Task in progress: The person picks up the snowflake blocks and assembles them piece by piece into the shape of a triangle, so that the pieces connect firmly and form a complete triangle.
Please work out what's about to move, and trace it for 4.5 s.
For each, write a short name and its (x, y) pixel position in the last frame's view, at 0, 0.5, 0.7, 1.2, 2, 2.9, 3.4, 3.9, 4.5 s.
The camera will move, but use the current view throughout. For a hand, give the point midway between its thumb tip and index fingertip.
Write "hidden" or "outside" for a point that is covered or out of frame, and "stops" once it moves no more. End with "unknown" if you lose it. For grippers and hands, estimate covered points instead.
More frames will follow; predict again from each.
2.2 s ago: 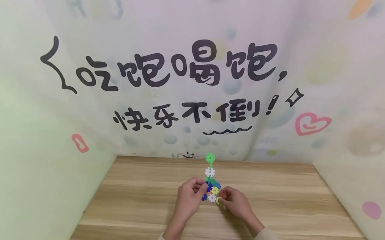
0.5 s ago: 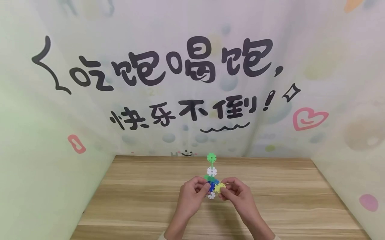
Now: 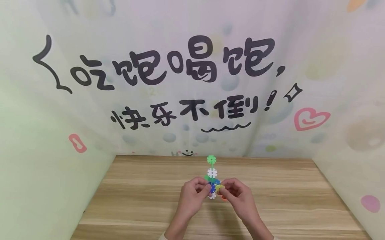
orange snowflake block: (224, 197) (224, 197) (224, 197) (224, 197) (224, 195) (225, 197) (225, 191) (226, 187) (225, 187)
right hand: (220, 186) (218, 190) (217, 189) (224, 182) (223, 192) (224, 195) (225, 188) (225, 183) (224, 184)

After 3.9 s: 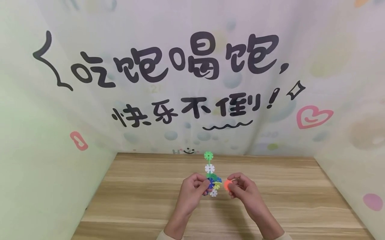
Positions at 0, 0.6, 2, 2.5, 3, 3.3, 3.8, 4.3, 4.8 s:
snowflake block assembly: (209, 171) (211, 172) (200, 171) stops
yellow snowflake block: (217, 183) (219, 184) (207, 180) stops
orange snowflake block: (228, 185) (227, 186) (215, 179) stops
left hand: (207, 181) (209, 182) (199, 178) (195, 178) stops
right hand: (227, 181) (226, 182) (226, 171) (214, 175) (212, 181) (215, 178) (220, 175) stops

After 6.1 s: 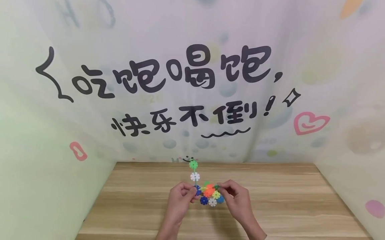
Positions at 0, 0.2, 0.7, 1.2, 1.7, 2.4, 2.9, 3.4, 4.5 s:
orange snowflake block: (210, 189) (208, 184) (206, 183) (206, 182) (206, 183) (206, 183) (206, 184) (207, 185) (208, 189)
yellow snowflake block: (216, 195) (216, 195) (216, 195) (216, 194) (217, 196) (218, 195) (222, 187) (224, 185) (222, 191)
right hand: (217, 187) (216, 182) (216, 190) (213, 194) (215, 196) (217, 192) (222, 183) (225, 181) (222, 187)

